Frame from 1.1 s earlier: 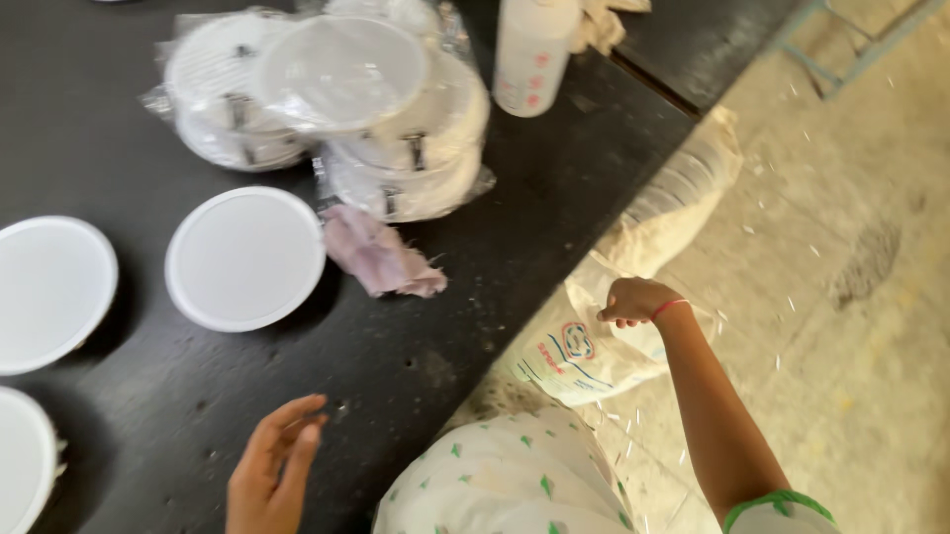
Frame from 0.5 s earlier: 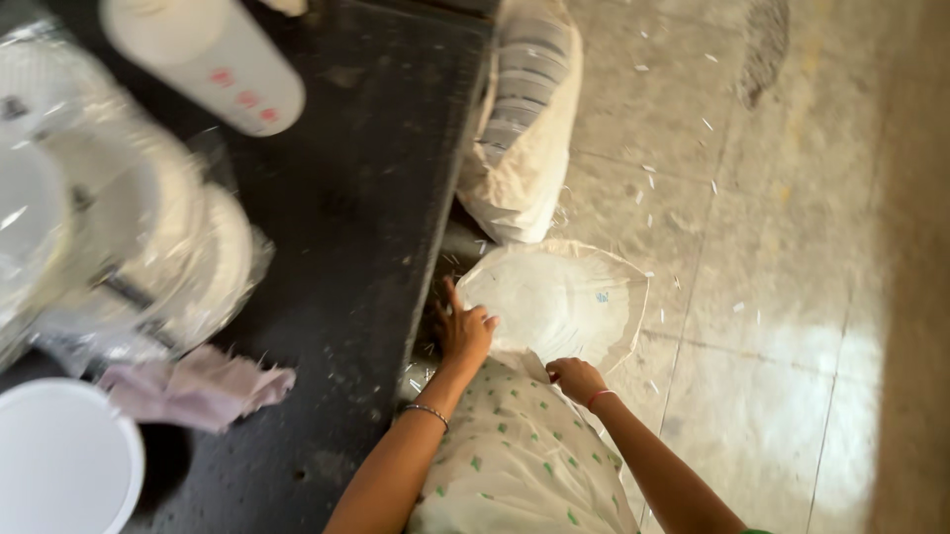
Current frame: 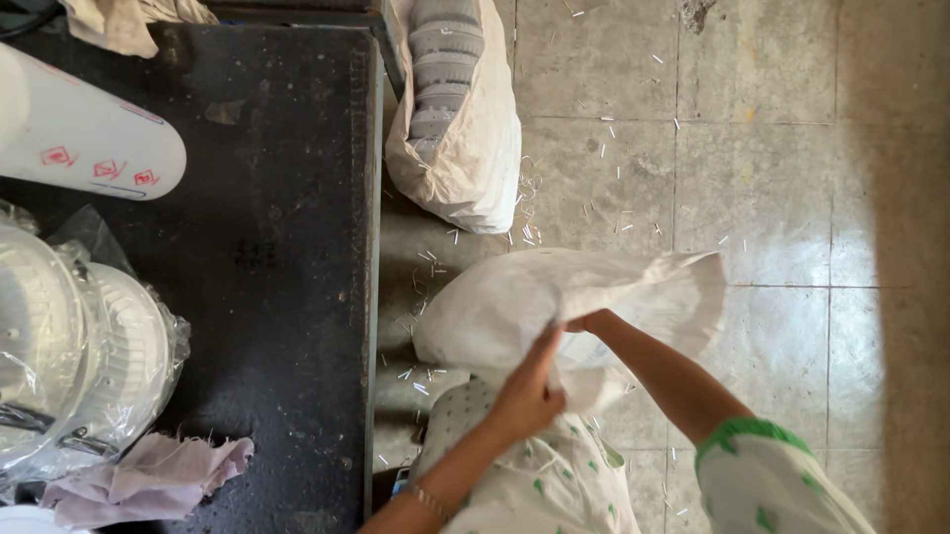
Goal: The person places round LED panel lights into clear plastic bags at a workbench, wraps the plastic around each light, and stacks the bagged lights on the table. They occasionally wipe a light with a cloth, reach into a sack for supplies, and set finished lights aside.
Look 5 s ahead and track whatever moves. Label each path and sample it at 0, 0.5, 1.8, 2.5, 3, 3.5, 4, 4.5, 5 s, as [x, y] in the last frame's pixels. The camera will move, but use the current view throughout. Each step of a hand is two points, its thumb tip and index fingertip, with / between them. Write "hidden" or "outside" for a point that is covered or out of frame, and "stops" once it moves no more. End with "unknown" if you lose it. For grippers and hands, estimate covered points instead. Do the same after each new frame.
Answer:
white woven sack with printed logo: [557, 314] [612, 313] [452, 312] stops
clear plastic bag: hidden hidden [244, 506] outside outside outside outside outside outside
left hand: [555, 390]/[554, 320] [578, 432]/[547, 345] outside outside outside outside outside outside outside
right hand: [549, 304]/[535, 303] [496, 288]/[497, 289] [228, 429]/[207, 425] outside outside outside outside outside outside

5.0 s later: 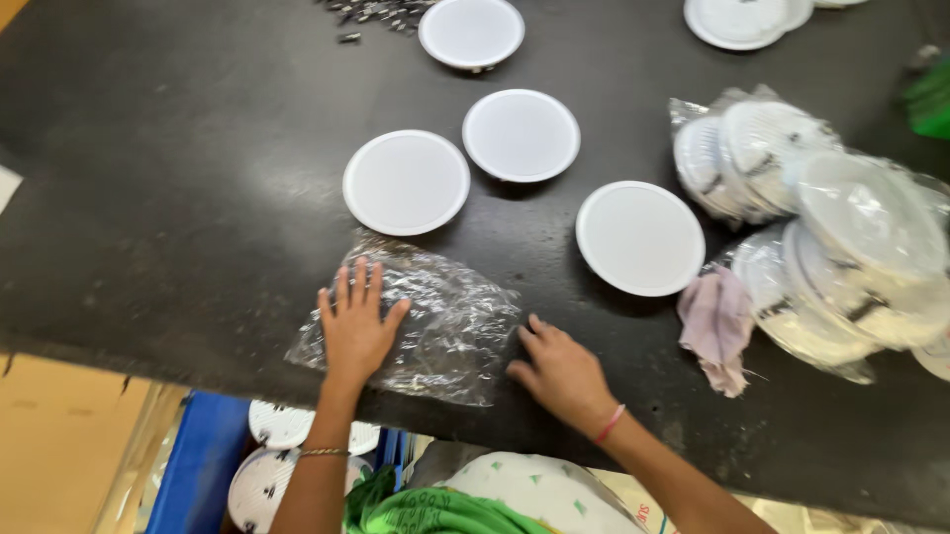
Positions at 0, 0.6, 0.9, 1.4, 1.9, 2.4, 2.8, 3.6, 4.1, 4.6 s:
clear plastic bag: [419, 326] [401, 315] [414, 316] [433, 311] [449, 293] [505, 286] [578, 295] [594, 288] [584, 383] [599, 397]
round white LED panel light: [640, 237] [665, 218] [614, 335] [570, 342] [581, 351] [580, 355] [589, 311] [605, 294] [590, 411] [602, 414]
left hand: [407, 299]/[374, 260] [462, 319]/[462, 276] [497, 296]/[481, 278] [535, 328]/[524, 289] [551, 322]/[546, 276] [598, 344]/[601, 296] [641, 400]/[642, 337] [576, 297]/[569, 304] [515, 319]/[515, 329] [593, 346]/[575, 325]
right hand: [514, 362]/[526, 318] [684, 237]/[684, 225] [691, 309]/[666, 312] [617, 381]/[608, 355] [617, 414]/[607, 368] [612, 417]/[602, 382] [617, 360]/[602, 339] [755, 312]/[747, 292] [622, 369]/[589, 349] [593, 339]/[594, 349]

